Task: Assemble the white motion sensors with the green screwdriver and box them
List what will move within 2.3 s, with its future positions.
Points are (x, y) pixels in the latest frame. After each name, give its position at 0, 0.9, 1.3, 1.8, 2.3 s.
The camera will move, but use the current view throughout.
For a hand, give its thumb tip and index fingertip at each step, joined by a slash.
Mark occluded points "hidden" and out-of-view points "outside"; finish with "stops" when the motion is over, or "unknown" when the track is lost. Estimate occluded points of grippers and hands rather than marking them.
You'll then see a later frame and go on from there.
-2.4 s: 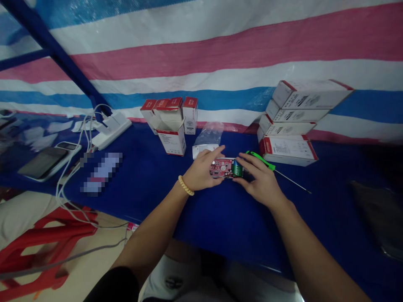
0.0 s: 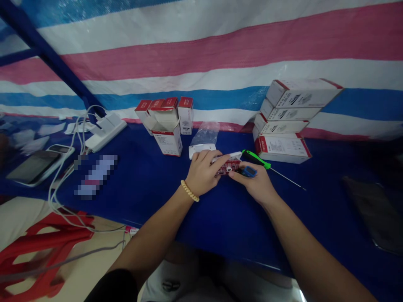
red circuit board: (230, 166) (243, 159) (229, 166) (226, 164) (225, 165)
white sensor housing: (227, 159) (222, 173) (221, 178) stops
blue battery pack: (248, 171) (258, 168) (250, 174) (250, 178) (250, 178)
left hand: (219, 170)/(229, 155) (217, 185)/(218, 166) (225, 167)/(224, 156) (222, 169)/(221, 150) (218, 167)/(220, 155)
right hand: (228, 173)/(232, 172) (241, 160)/(245, 157) (232, 170)/(233, 166) (240, 169)/(237, 167) (240, 170)/(237, 168)

